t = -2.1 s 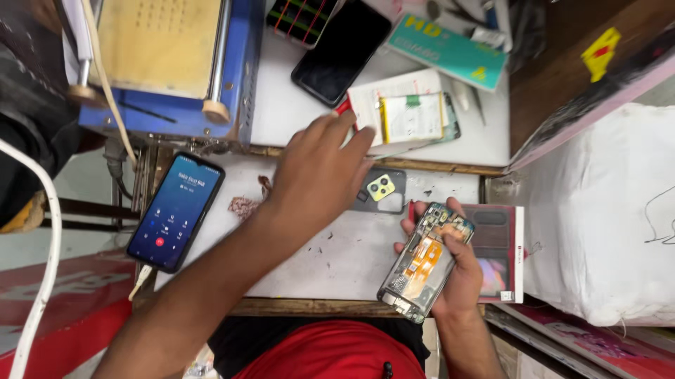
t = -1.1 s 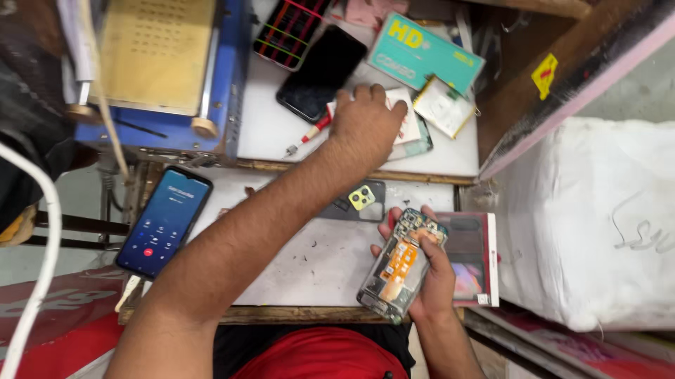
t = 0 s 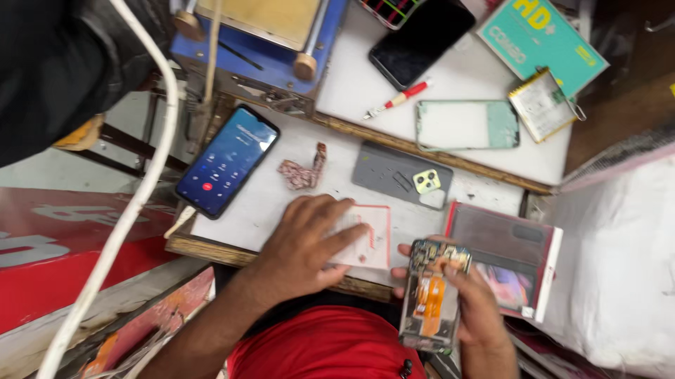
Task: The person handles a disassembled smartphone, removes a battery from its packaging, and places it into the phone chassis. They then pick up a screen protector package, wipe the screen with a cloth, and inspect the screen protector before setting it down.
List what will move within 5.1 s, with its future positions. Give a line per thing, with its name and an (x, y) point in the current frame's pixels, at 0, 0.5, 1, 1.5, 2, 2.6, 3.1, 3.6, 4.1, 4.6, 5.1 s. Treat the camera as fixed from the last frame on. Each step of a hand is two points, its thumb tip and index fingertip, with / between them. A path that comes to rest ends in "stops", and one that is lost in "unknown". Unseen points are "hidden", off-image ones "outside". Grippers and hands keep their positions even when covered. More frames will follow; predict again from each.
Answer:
disassembled smartphone: (433, 296) (498, 257) (482, 238) (486, 246) stops
white and red battery box: (348, 234) (339, 230) (355, 232) (345, 233) (348, 241) (340, 240) (344, 247) (323, 232) (469, 100) (467, 86) (467, 86)
new battery with green sticker: hidden hidden hidden hidden hidden hidden hidden (399, 241) (442, 234) (394, 234) (351, 232)
black plastic battery tray: hidden hidden hidden hidden hidden hidden hidden (401, 240) (437, 231) (391, 233) (418, 174)
left hand: (347, 267)/(364, 225) (339, 265)/(356, 220) (354, 268)/(375, 219) (346, 263)/(368, 226) (341, 263)/(364, 234) (335, 265)/(358, 235) (354, 271)/(375, 248) (324, 260)/(353, 224) (472, 152)/(503, 89) (390, 261)/(401, 207) (353, 239)/(346, 218)
right hand: (447, 266)/(425, 240) (496, 221)/(499, 216) (458, 235)/(458, 218) (393, 245)/(390, 227) (393, 249)/(384, 238) (386, 250)/(388, 237) (379, 258)/(376, 250) (419, 243)/(423, 217) (468, 242)/(465, 220) (425, 240)/(411, 225) (465, 171)/(453, 172)

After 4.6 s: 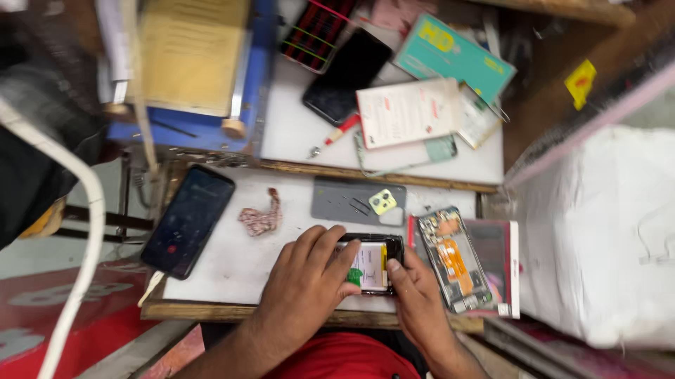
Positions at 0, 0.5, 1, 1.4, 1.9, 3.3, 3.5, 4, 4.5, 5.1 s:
disassembled smartphone: (455, 259) (455, 259) (455, 259) (444, 254) (412, 244) (378, 240) (373, 243) (370, 251) (355, 268) (357, 271)
new battery with green sticker: (361, 265) (313, 274) (264, 270) (304, 271) (299, 274) (352, 273) (355, 267) (356, 264) (344, 283) (349, 281)
black plastic battery tray: (361, 263) (377, 200) (408, 80) stops
left hand: (358, 294)/(357, 240) (317, 280)/(305, 261) (268, 275)/(269, 257) (307, 278)/(308, 261) (291, 272)/(298, 251) (363, 301)/(354, 264) (368, 295)/(358, 258) (368, 296)/(356, 257) (338, 303)/(336, 268) (335, 310)/(344, 284)
right hand: (394, 264)/(380, 250) (416, 191)/(409, 192) (440, 247)/(466, 207) (428, 266)/(463, 199) (433, 228)/(419, 209) (413, 237)/(386, 215) (411, 242)/(375, 215) (411, 244)/(373, 219) (379, 260)/(349, 231) (392, 240)/(357, 236)

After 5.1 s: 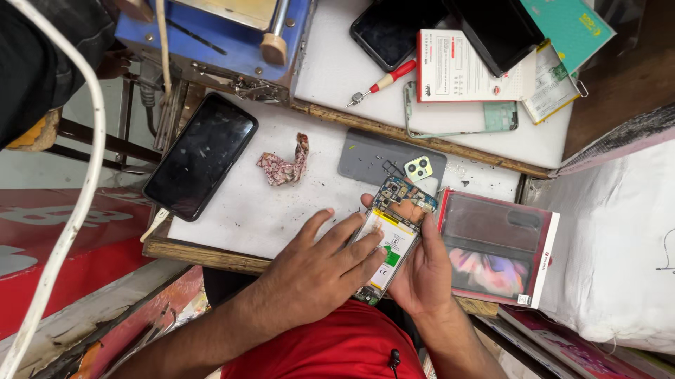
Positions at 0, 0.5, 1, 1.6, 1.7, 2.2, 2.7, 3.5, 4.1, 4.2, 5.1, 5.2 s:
disassembled smartphone: (387, 240) (379, 251) (365, 258) (357, 255) (356, 255) (366, 249) (357, 242) (357, 241) (365, 245) stops
new battery with green sticker: (381, 251) (376, 264) (362, 270) (353, 268) (352, 268) (361, 262) (354, 255) (353, 256) (359, 260) (359, 261) (357, 256) (357, 255)
left hand: (361, 279)/(374, 253) (367, 269)/(362, 225) (383, 250)/(371, 195) (371, 244)/(363, 196) (372, 241)/(365, 196) (366, 246)/(354, 184) (350, 251)/(345, 217) (350, 250)/(350, 215) (356, 252)/(357, 217) (356, 253)/(357, 218) (357, 248)/(357, 211) (355, 249)/(357, 211)
right hand: (432, 213)/(392, 202) (387, 254)/(387, 198) (370, 258)/(362, 217) (363, 257)/(357, 217) (358, 259)/(353, 223) (372, 257)/(372, 209) (378, 243)/(384, 218) (387, 236)/(387, 235) (392, 240)/(410, 204) (390, 241)/(398, 211) (385, 233)/(392, 210) (384, 232)/(389, 210)

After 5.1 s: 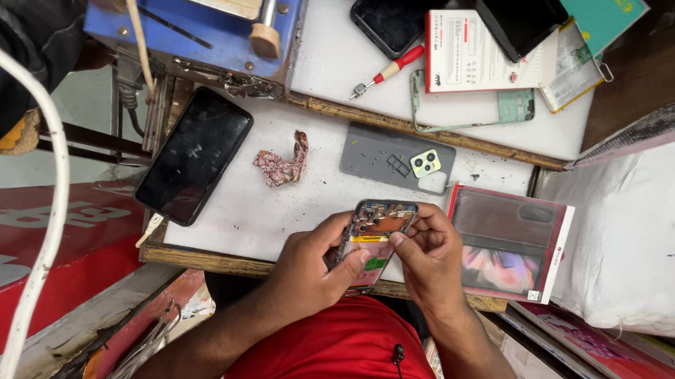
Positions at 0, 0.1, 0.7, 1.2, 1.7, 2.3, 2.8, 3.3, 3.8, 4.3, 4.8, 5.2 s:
disassembled smartphone: (371, 247) (371, 247) (369, 248) (363, 240) (368, 251) (378, 228) (334, 221) (319, 234) (319, 240) (320, 241) stops
new battery with green sticker: (366, 261) (365, 260) (360, 263) (353, 253) (355, 263) (367, 232) hidden hidden hidden hidden hidden hidden
left hand: (365, 254)/(365, 215) (363, 255)/(364, 214) (360, 254)/(361, 210) (343, 240)/(347, 212) (361, 245)/(360, 211) (398, 278)/(386, 218) (289, 211)/(373, 197) (272, 206)/(357, 231) (277, 208)/(353, 248) (279, 209)/(353, 256) (282, 207)/(355, 252) (285, 209)/(358, 253)
right hand: (394, 235)/(401, 211) (393, 234)/(398, 211) (383, 250)/(379, 224) (384, 237)/(378, 211) (389, 238)/(380, 222) (405, 225)/(384, 206) (448, 226)/(425, 208) (373, 233)/(363, 226) (361, 249)/(351, 247) (359, 253)/(350, 253) (359, 248)/(352, 250) (362, 250)/(358, 249)

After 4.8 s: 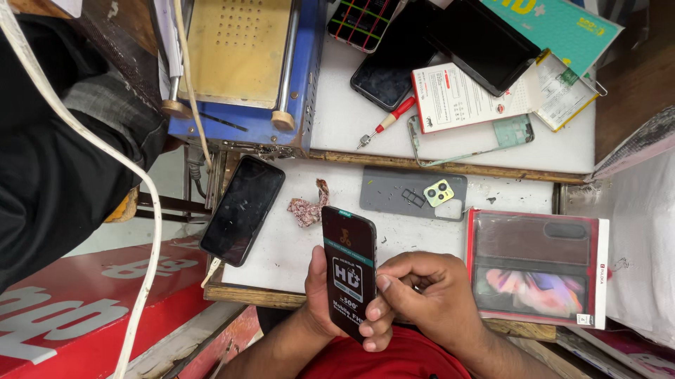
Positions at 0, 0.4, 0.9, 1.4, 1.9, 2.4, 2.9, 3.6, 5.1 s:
disassembled smartphone: (350, 274) (353, 275) (350, 277) (352, 278) (351, 279) (356, 282) (365, 282) (370, 270) (369, 276)
left hand: (314, 246)/(378, 281) (317, 248)/(381, 281) (315, 250)/(379, 287) (317, 251)/(380, 285) (320, 253)/(385, 300) (322, 253)/(385, 295) (329, 256)/(396, 287) (329, 246)/(395, 268) (327, 251)/(389, 274)
right hand: (386, 278)/(380, 280) (388, 280)/(384, 280) (386, 287)/(383, 285) (387, 285)/(384, 285) (384, 300)/(381, 300) (391, 295)/(388, 297) (402, 286)/(398, 286) (410, 270)/(405, 271) (408, 272)/(403, 272)

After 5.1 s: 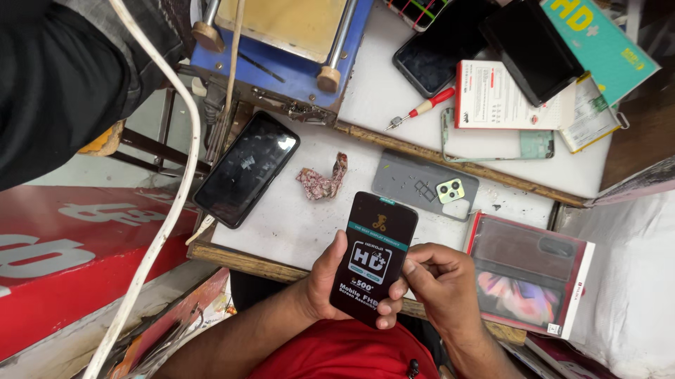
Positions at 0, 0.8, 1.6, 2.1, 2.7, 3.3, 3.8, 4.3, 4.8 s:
disassembled smartphone: (372, 260) (377, 258) (395, 246) (392, 261) (376, 253) (380, 249) (424, 264) (416, 262) (410, 258)
new battery with green sticker: hidden hidden (383, 248) (378, 266) (368, 255) (371, 249) (412, 272) (408, 269) (401, 264)
small patterned cloth rag: (322, 181) (322, 181) (322, 181) (322, 181) (322, 181) (322, 181) (322, 181) (327, 179) (379, 280)
left hand: (337, 228)/(399, 261) (340, 227)/(398, 265) (404, 288)/(410, 226) (362, 266)/(362, 244) (356, 249)/(357, 240) (359, 235)/(360, 230) (385, 270)/(393, 263) (332, 190)/(324, 181) (369, 289)/(376, 283)
right hand: (408, 262)/(402, 262) (414, 259)/(406, 261) (462, 267)/(423, 229) (447, 260)/(422, 240) (551, 269)/(525, 279) (524, 273)/(507, 279) (474, 266)/(448, 220) (457, 247)/(436, 219) (448, 245)/(416, 223)

